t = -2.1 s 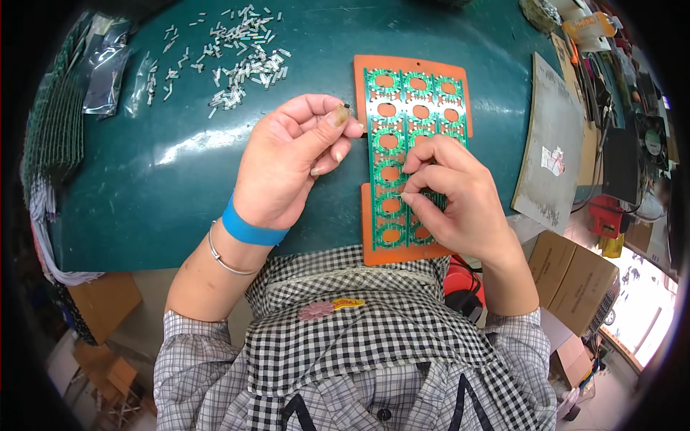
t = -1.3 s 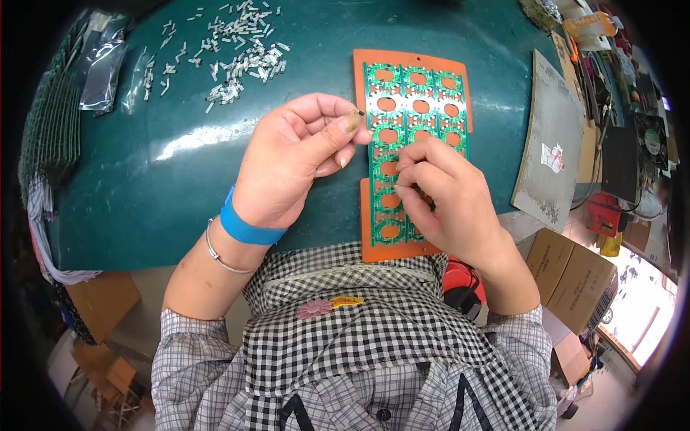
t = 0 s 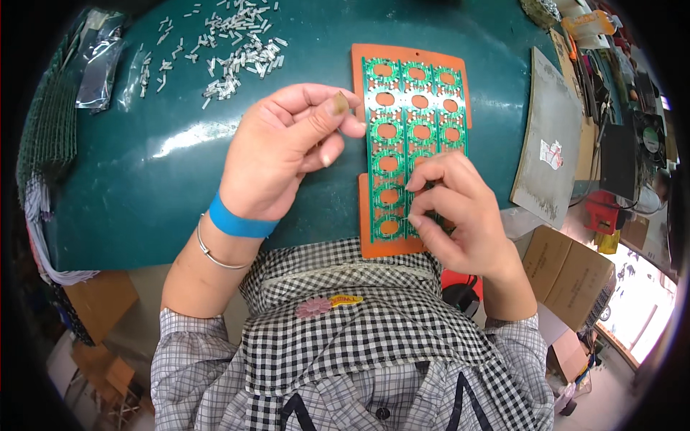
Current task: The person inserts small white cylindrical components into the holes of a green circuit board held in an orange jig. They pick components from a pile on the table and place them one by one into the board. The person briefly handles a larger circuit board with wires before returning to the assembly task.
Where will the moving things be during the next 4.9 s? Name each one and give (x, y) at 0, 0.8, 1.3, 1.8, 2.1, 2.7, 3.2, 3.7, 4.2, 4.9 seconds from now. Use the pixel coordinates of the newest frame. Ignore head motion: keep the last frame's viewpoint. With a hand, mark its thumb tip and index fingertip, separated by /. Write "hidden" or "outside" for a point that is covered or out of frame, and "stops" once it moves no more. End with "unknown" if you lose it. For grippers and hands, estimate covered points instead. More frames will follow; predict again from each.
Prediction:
small white cylindrical component: (406, 218) (389, 215) hidden hidden hidden hidden hidden hidden hidden hidden
small white cylindrical component: hidden hidden (373, 137) (437, 68) (419, 61) (416, 60) hidden hidden hidden hidden
small white cylindrical component: hidden hidden hidden hidden hidden hidden (360, 116) (397, 112) (424, 92) hidden
left hand: (338, 97)/(352, 98) (344, 111)/(359, 107) (360, 134)/(368, 129) (351, 123)/(358, 125) (345, 115)/(350, 121) (345, 113)/(353, 117) (340, 101)/(349, 104) (379, 113)/(388, 102) (313, 80)/(333, 66) (334, 91)/(348, 91)
right hand: (424, 214)/(428, 213) (401, 216)/(405, 211) (409, 160)/(419, 144) (453, 69)/(455, 68) (433, 63)/(437, 61) (429, 64)/(432, 58) (407, 115)/(415, 94) (412, 116)/(421, 106) (442, 95)/(445, 89) (421, 108)/(428, 89)

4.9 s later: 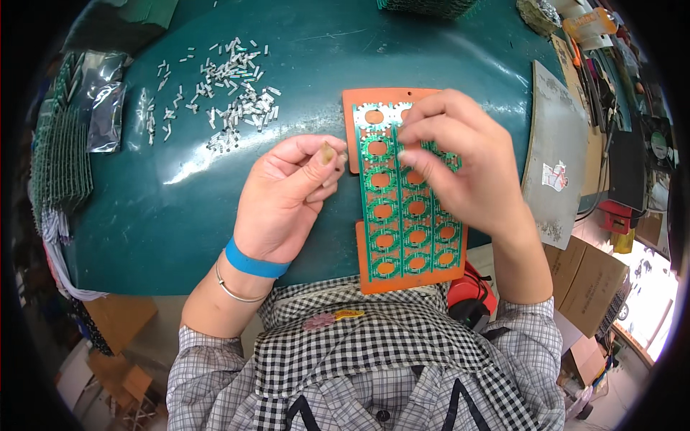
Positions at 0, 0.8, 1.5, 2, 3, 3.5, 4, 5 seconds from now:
small white cylindrical component: hidden (383, 189) (420, 165) (413, 165) hidden hidden hidden hidden
small white cylindrical component: hidden hidden hidden hidden (419, 182) (422, 194) (414, 198) hidden
small white cylindrical component: hidden hidden hidden hidden hidden hidden (311, 192) (433, 202)
left hand: (325, 151)/(339, 148) (373, 189)/(380, 181) (315, 152)/(333, 124) (319, 152)/(336, 128) (343, 180)/(353, 123) (329, 159)/(330, 108) (309, 137)/(349, 114) (269, 117)/(349, 103)
right hand: (412, 156)/(417, 139) (395, 191)/(403, 183) (435, 165)/(445, 162) (421, 167)/(427, 156) (432, 182)/(442, 175) (437, 193)/(444, 191) (428, 197)/(431, 192) (440, 205)/(446, 197)

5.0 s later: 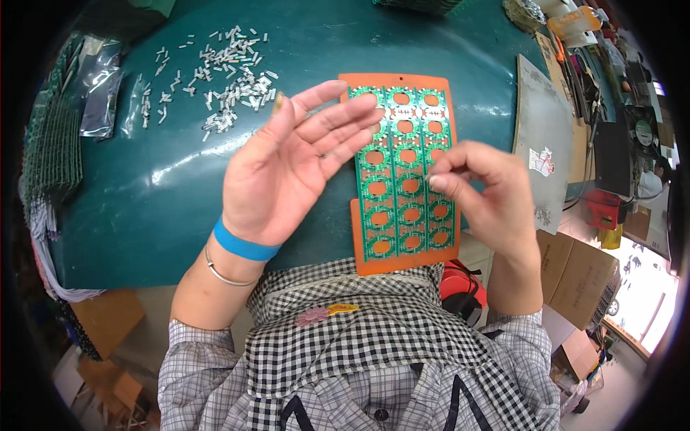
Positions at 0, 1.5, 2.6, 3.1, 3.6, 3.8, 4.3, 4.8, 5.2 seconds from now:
small white cylindrical component: (427, 178) (410, 201) hidden hidden hidden hidden hidden hidden hidden
small white cylindrical component: (328, 153) hidden hidden (426, 218) (411, 228) (411, 228) (405, 236) hidden hidden
left hand: (271, 88)/(345, 82) (270, 104)/(327, 74) (312, 177)/(395, 99) (244, 101)/(245, 71) (246, 93)/(241, 95) (243, 88)/(246, 82) (270, 115)/(283, 104) (379, 152)/(392, 152) (384, 159)/(389, 156)
right hand: (435, 181)/(440, 172) (419, 199)/(429, 193) (375, 192)/(372, 181) (435, 214)/(447, 212) (421, 226)/(432, 222) (420, 226)/(431, 222) (414, 237)/(426, 232) (430, 184)/(437, 172) (409, 173)/(419, 158)

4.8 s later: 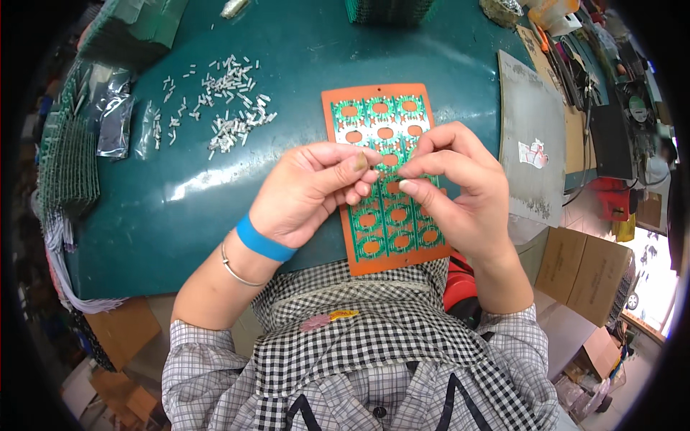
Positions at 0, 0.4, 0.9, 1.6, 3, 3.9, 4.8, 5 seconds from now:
small white cylindrical component: (377, 165) (372, 172) (413, 94) (412, 96) (407, 97) hidden hidden hidden
small white cylindrical component: hidden hidden hidden (356, 158) (359, 162) (428, 117) (417, 120) (416, 121)
left hand: (358, 158)/(372, 158) (364, 165)/(370, 162) (341, 151)/(359, 146) (349, 161)/(358, 159) (348, 164)/(360, 160) (359, 174)/(372, 159) (355, 173)/(368, 168) (354, 175)/(369, 168)
right hand: (408, 183)/(410, 170) (386, 174)/(392, 160) (423, 94)/(430, 91) (421, 95)/(427, 91) (414, 93)/(421, 90) (437, 115)/(441, 112) (427, 120)/(431, 116) (428, 120)/(431, 116)

